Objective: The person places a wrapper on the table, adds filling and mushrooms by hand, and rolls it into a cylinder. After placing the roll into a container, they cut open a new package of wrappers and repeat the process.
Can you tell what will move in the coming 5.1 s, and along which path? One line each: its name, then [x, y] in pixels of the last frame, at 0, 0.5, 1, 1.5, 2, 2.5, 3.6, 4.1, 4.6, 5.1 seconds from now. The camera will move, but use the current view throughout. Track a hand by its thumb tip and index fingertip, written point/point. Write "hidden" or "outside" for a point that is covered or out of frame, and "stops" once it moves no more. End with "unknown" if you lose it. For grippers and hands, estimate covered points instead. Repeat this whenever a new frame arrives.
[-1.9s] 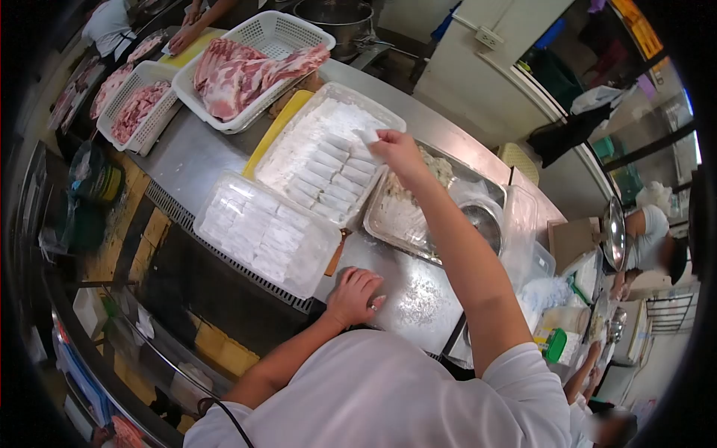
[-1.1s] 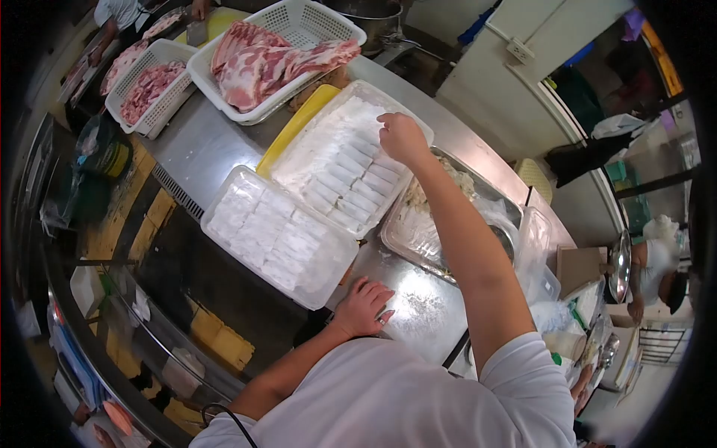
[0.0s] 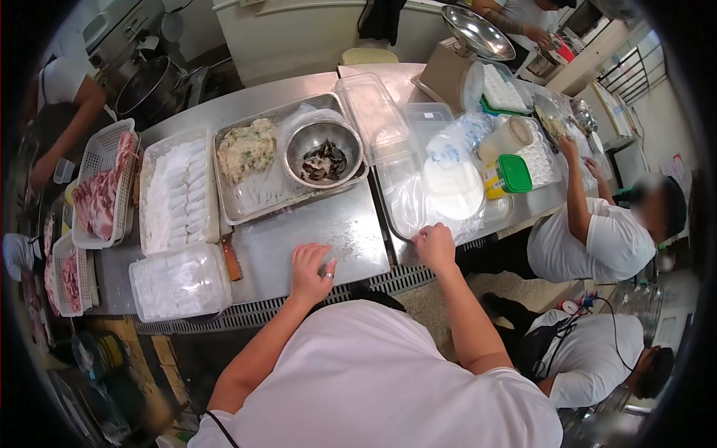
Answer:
round white spring roll wrapper: hidden hidden [409, 209] [366, 224] [309, 236] [294, 244] stops
clear plastic bag of wrappers: [410, 203] [411, 202] [414, 205] [415, 210] [411, 209] [388, 217] stops
lump of minced filling: hidden hidden hidden hidden hidden hidden hidden [258, 171] [263, 211] [293, 259]
left hand: [332, 263]/[329, 248] [337, 264]/[334, 249] [339, 262]/[335, 246] [348, 252]/[358, 242] [294, 271]/[296, 265] [285, 285]/[284, 277] [280, 274]/[279, 263] [279, 273]/[279, 265] stops
right hand: [419, 236]/[424, 230] [421, 240]/[423, 231] [421, 235]/[422, 233] [373, 264]/[375, 250] [381, 230]/[391, 212] [322, 268]/[321, 264] [281, 217]/[276, 196] [264, 188]/[263, 186] [255, 202]/[250, 209] [291, 261]/[293, 257]

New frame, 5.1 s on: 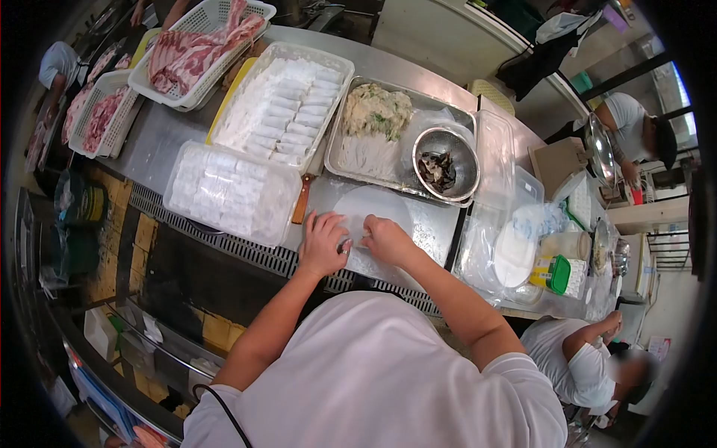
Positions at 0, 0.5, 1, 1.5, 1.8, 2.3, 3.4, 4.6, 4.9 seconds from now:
right hand: [364, 239]/[366, 236] [367, 241]/[367, 239] [380, 246]/[377, 233] [394, 242]/[393, 234] [447, 189]/[447, 182] [452, 172]/[449, 168] [419, 169]/[420, 168] [425, 159]/[426, 160] [422, 163]/[420, 162]

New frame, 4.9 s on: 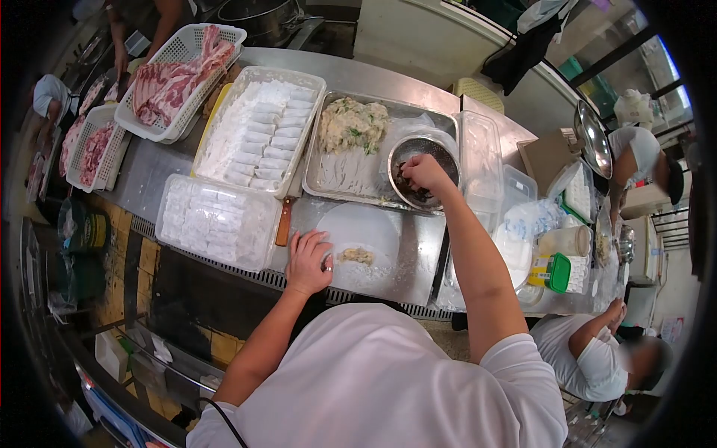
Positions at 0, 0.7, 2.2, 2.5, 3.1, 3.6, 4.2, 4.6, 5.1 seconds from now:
dark mushroom slice: hidden [395, 171] [357, 255] stops
small mushroom piece: hidden hidden hidden hidden hidden [389, 186] [386, 197] [382, 196] [391, 201]
right hand: [403, 174]/[401, 172] [401, 178]/[400, 175] [404, 209]/[400, 204] [409, 178]/[406, 173] [393, 187]/[389, 184] [396, 192]/[386, 189] [386, 200]/[391, 196] [379, 198]/[387, 196] [389, 200]/[392, 199]

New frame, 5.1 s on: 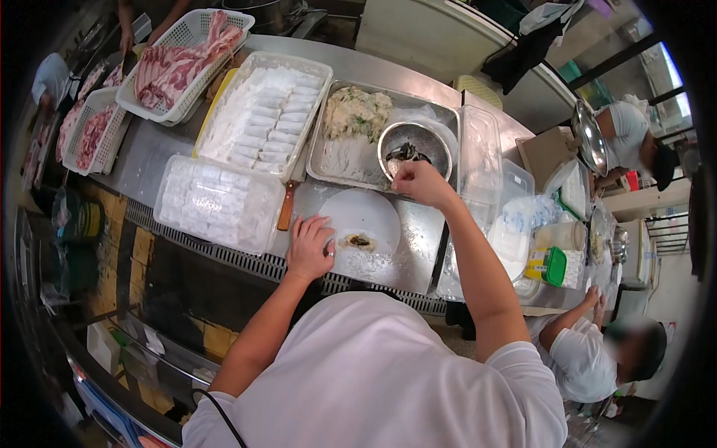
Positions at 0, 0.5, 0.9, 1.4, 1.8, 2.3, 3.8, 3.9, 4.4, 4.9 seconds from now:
small mushroom piece: [394, 187] [366, 239] stops
pinch of minced filling: hidden hidden hidden hidden hidden hidden [361, 129] [372, 111] [355, 157] [374, 239]
left hand: [329, 245]/[331, 232] [330, 245]/[331, 233] [330, 245]/[331, 233] [330, 245]/[332, 232] [327, 228]/[322, 217] [330, 242]/[321, 242] [328, 238]/[325, 231] stops
right hand: [393, 186]/[396, 186] [373, 239]/[365, 235] [372, 245]/[370, 242] [368, 248]/[367, 242] [393, 237]/[400, 231] [391, 241]/[398, 235] [355, 141]/[359, 140] [364, 118]/[366, 118] [359, 157]/[349, 151] [376, 238]/[372, 234]

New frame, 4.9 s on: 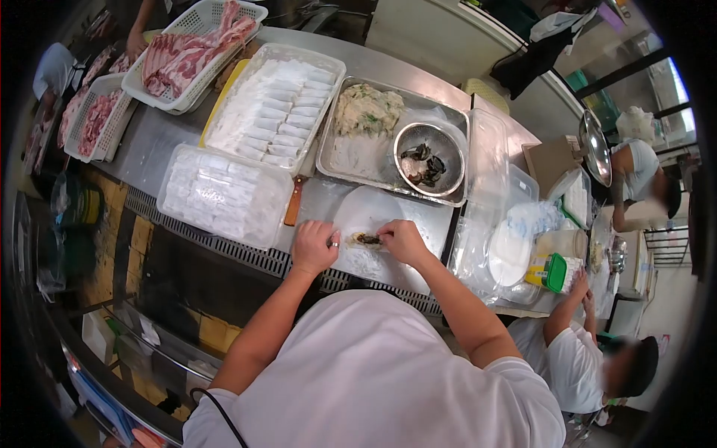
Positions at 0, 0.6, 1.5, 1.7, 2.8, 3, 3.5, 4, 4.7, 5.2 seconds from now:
round white spring roll wrapper: [371, 222] [371, 222] [369, 222] [368, 222] [376, 228] [371, 230] [371, 230] [366, 254] [368, 249] [367, 243]
left hand: [336, 235]/[332, 232] [337, 235]/[332, 231] [337, 245]/[326, 244] [337, 245]/[325, 246] [367, 259]/[374, 247] [360, 257]/[365, 233] [360, 268]/[371, 236] [353, 278]/[366, 265] [364, 250]/[361, 249] [359, 252]/[363, 244]
right hand: [383, 237]/[379, 232] [397, 254]/[387, 239] [396, 243]/[399, 247] [395, 242]/[400, 243] [384, 252]/[385, 247] [379, 255]/[378, 249] [377, 260]/[373, 247] [374, 285]/[373, 268] [376, 269]/[375, 258] [377, 260]/[377, 249]

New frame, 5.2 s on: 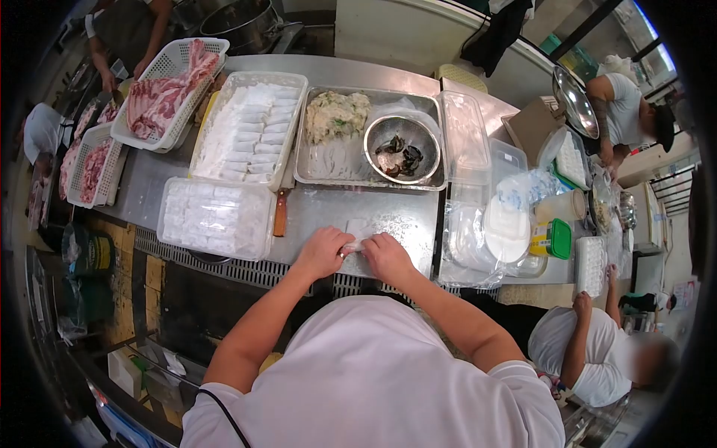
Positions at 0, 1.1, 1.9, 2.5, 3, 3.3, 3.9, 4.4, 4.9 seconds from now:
round white spring roll wrapper: [356, 242] [360, 238] [360, 240] [354, 233] [353, 219] [357, 212] [333, 169] [262, 83] [253, 91]
left hand: [347, 251]/[350, 242] [353, 251]/[357, 235] [353, 249]/[357, 234] [351, 240]/[357, 227] [348, 222]/[350, 207] [334, 235]/[329, 218] stops
right hand: [367, 256]/[365, 245] [324, 195]/[324, 183] [380, 235]/[355, 219] [364, 245]/[360, 233] [362, 231]/[361, 208] [359, 218]/[358, 205] [330, 168]/[324, 169] [263, 92]/[262, 81] [262, 95]/[257, 91]

